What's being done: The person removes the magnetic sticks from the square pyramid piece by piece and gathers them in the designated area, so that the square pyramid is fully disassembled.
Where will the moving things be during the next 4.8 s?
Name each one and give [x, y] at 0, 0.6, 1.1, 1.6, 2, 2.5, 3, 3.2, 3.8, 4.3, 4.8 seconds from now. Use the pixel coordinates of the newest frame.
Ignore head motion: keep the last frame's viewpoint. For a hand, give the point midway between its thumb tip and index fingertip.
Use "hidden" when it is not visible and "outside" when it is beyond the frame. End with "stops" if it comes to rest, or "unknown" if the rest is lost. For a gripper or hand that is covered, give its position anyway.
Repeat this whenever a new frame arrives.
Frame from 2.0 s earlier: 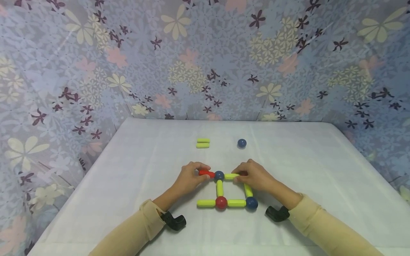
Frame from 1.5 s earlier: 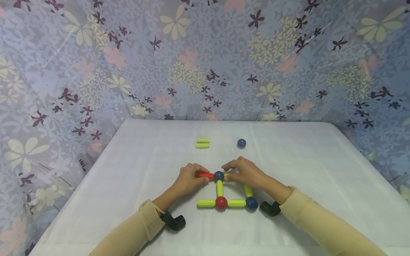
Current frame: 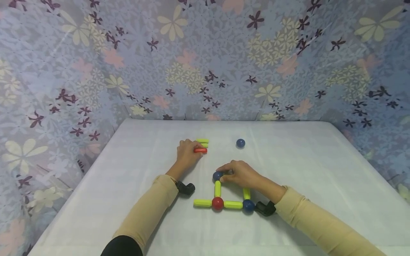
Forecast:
yellow magnetic stick: [203, 203] [203, 203] [203, 203] [202, 202] [208, 196] [210, 195] [210, 196] [207, 195] [201, 160] [201, 151] [201, 151]
red magnetic ball: [218, 203] [218, 203] [218, 203] [216, 203] [222, 196] [224, 195] [224, 196] [225, 196] [225, 196] [223, 193] [223, 193]
yellow magnetic stick: [218, 189] [218, 189] [218, 189] [217, 188] [222, 183] stops
blue magnetic ball: [217, 176] [218, 177] [218, 177] [218, 176] [222, 171] stops
yellow magnetic stick: [230, 178] [230, 178] [230, 178] [231, 178] [235, 173] stops
red magnetic ball: hidden hidden [245, 178] [245, 179] [248, 173] stops
blue magnetic ball: [248, 206] [248, 206] hidden hidden hidden hidden hidden hidden hidden hidden [251, 192]
yellow magnetic stick: [233, 206] [233, 206] [233, 206] [230, 202] [233, 198] [237, 194] stops
left hand: [207, 151] [209, 148] [209, 148] [209, 148] [212, 161] [215, 195] [216, 196] [213, 195] [206, 161] [206, 150] [205, 151]
right hand: [223, 176] [226, 175] [227, 200] [224, 201] [229, 194] [231, 194] [229, 196] [230, 196] [231, 196] [228, 193] [243, 193]

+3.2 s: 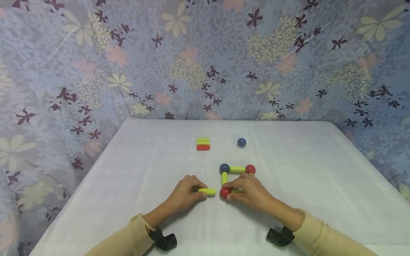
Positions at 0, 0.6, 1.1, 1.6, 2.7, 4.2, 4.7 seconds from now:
yellow magnetic stick: [207, 192] [202, 158] [202, 149] stops
red magnetic ball: [226, 193] [225, 193] [223, 190] [223, 190] [223, 190] [207, 182] [208, 184]
yellow magnetic stick: [225, 179] [225, 179] [225, 179] [225, 179] [225, 179] [216, 173] [217, 175]
yellow magnetic stick: [242, 179] [242, 179] [242, 179] [242, 179] [242, 179] [243, 169] hidden
blue magnetic ball: hidden hidden hidden [251, 190] [252, 190] [260, 189] hidden
yellow magnetic stick: [238, 191] [238, 191] [238, 191] [238, 191] [238, 191] [247, 196] [250, 195]
left hand: [213, 192] [207, 159] [207, 148] [206, 149] [231, 190] [214, 181] [218, 184]
right hand: [230, 193] [231, 193] [228, 189] [242, 190] [244, 191] [251, 189] [225, 167]

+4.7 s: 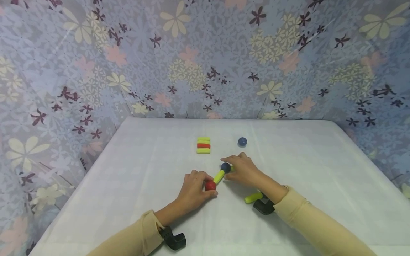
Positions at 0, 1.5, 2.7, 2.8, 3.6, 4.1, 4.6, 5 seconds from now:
red magnetic ball: [210, 186] [207, 180] [222, 142] stops
blue magnetic ball: [226, 168] [232, 176] [237, 179] stops
yellow magnetic stick: [254, 198] [259, 206] [265, 209] stops
left hand: [220, 186] [216, 180] [229, 142] [229, 140] [229, 143] [228, 141] [219, 170] [225, 178]
right hand: [228, 168] [228, 180] [234, 182] [234, 182] [244, 175] [243, 179] stops

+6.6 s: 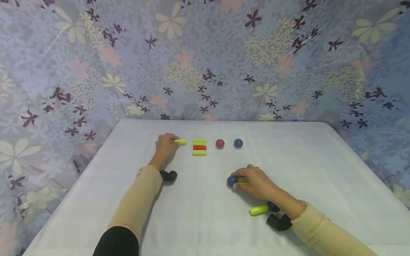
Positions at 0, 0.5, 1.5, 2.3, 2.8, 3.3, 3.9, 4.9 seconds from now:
blue magnetic ball: [233, 181] [233, 181] [225, 183] [218, 184] [218, 184] [213, 179] [229, 153] [228, 150]
yellow magnetic stick: [243, 180] [243, 180] [238, 182] [231, 183] [232, 183] stops
blue magnetic ball: [274, 206] [274, 206] [265, 207] [257, 210] stops
yellow magnetic stick: [259, 210] [259, 210] [251, 212] [242, 214] stops
left hand: [185, 141] [185, 140] [191, 150] [226, 183] [227, 183] [221, 179] [236, 153] [235, 149]
right hand: [237, 181] [242, 178] [247, 181] [240, 183] [240, 183] [242, 183] [243, 183] [248, 178]

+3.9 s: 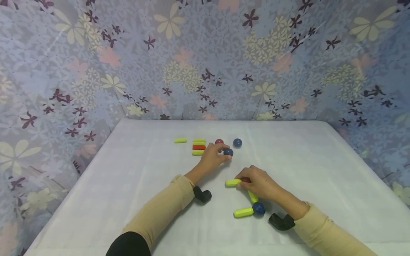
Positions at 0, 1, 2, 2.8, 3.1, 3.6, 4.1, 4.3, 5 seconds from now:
yellow magnetic stick: [233, 183] [233, 184] [235, 183] [234, 180] [234, 181] [197, 163] [181, 144] stops
red magnetic ball: [245, 181] [246, 181] [248, 180] [247, 181] [247, 182] [247, 182] [240, 181] [240, 183] [229, 184]
yellow magnetic stick: [253, 196] [253, 195] [254, 195] [254, 196] [255, 196] [256, 195] [252, 194] [252, 195] [242, 186]
blue magnetic ball: [258, 208] [259, 209] [260, 209] [261, 209] [263, 209] [265, 208] [263, 204] [263, 205] [252, 185]
yellow magnetic stick: [243, 213] [244, 214] [245, 212] [247, 214] [250, 215] [253, 215] [253, 215] [253, 215] [260, 204]
left hand: [235, 153] [235, 149] [236, 182] [238, 180] [237, 180] [203, 163] [186, 144] stops

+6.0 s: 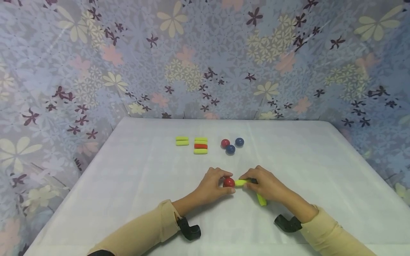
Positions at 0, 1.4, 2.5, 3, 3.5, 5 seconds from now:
red magnetic ball: [229, 184] [242, 152] [239, 148] stops
yellow magnetic stick: [242, 183] [244, 184] [243, 185] [243, 185] [241, 184] [183, 151]
left hand: [238, 182] [249, 151] [246, 147] [240, 152] [242, 183] [188, 150]
right hand: [247, 183] [251, 184] [257, 181] [255, 181] stops

